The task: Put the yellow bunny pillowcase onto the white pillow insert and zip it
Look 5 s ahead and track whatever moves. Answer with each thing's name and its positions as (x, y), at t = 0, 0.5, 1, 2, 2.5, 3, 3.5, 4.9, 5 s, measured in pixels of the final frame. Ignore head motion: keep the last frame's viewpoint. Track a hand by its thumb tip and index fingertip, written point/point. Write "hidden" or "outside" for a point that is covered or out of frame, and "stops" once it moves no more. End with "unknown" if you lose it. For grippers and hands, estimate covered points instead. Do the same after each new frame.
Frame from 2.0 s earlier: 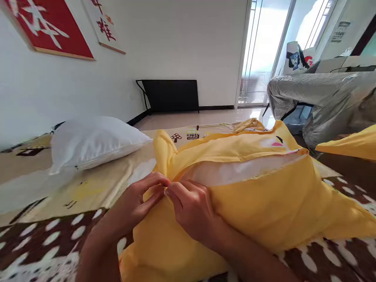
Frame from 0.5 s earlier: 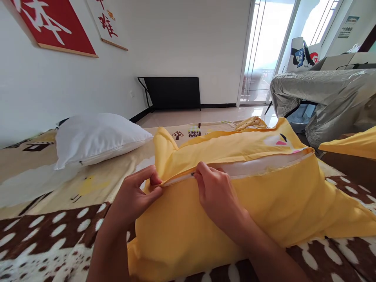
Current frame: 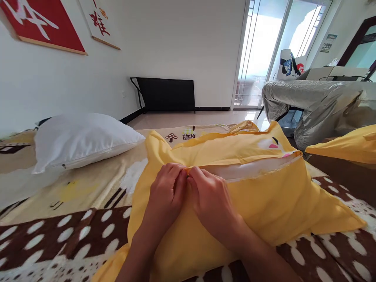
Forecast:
pillow in yellow bunny pillowcase: (232, 196) (232, 201) (218, 199) (247, 179) (242, 173) (232, 171) stops
left hand: (184, 174)/(189, 176) (171, 173)/(173, 187) (170, 176)/(170, 194) (180, 159)/(178, 164) (268, 151)/(267, 156) (256, 152)/(258, 158) (257, 152)/(259, 158) (257, 151)/(258, 157) (256, 150)/(256, 156)
right hand: (193, 180)/(189, 188) (202, 178)/(200, 184) (233, 178)/(232, 185) (286, 159)/(286, 166) (286, 157)/(287, 164) (280, 154)/(278, 157) (289, 155)/(288, 159) (290, 152)/(292, 157) (293, 151)/(294, 156)

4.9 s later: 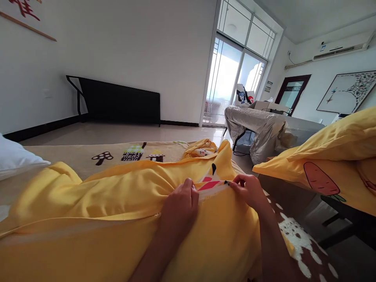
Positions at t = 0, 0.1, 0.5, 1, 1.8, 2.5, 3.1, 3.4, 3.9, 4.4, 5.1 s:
pillow in yellow bunny pillowcase: (153, 223) (153, 223) (153, 222) (153, 221) (170, 214) (175, 213) (174, 213) (177, 214) (183, 215) stops
left hand: (192, 187)/(193, 195) (190, 186)/(191, 194) (190, 187)/(191, 195) (197, 188)/(192, 194) (235, 187)/(234, 191) (233, 174)/(232, 176) (228, 172)/(225, 175) (222, 171)/(218, 176) (213, 174)/(208, 181) stops
right hand: (232, 182)/(234, 188) (235, 181)/(236, 186) (238, 180)/(239, 186) (236, 181)/(237, 186) (238, 175)/(237, 179) (237, 174)/(234, 176) (233, 176)/(230, 178) (234, 175)/(230, 176) (233, 177)/(227, 178) (221, 185)/(211, 181) (211, 178)/(211, 182)

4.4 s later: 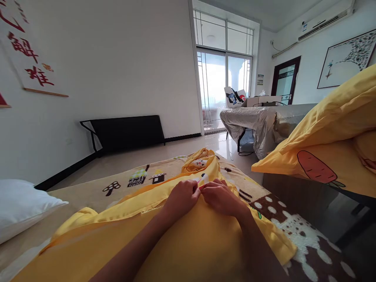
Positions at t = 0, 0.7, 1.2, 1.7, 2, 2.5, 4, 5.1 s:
pillow in yellow bunny pillowcase: (169, 234) (169, 235) (169, 235) (167, 234) (166, 235) (165, 236) (166, 236) (154, 262)
left hand: (197, 188)/(196, 196) (197, 187)/(195, 195) (196, 184)/(195, 193) (197, 185)/(195, 189) (200, 188)/(196, 190) (201, 189)/(199, 197) (200, 191)/(199, 199) (55, 254)/(63, 256)
right hand: (206, 196)/(196, 195) (197, 191)/(198, 195) (200, 188)/(197, 189) (210, 184)/(208, 186) (209, 188)/(208, 191) (209, 189)/(208, 192) (224, 183)/(223, 181) (214, 190)/(215, 194)

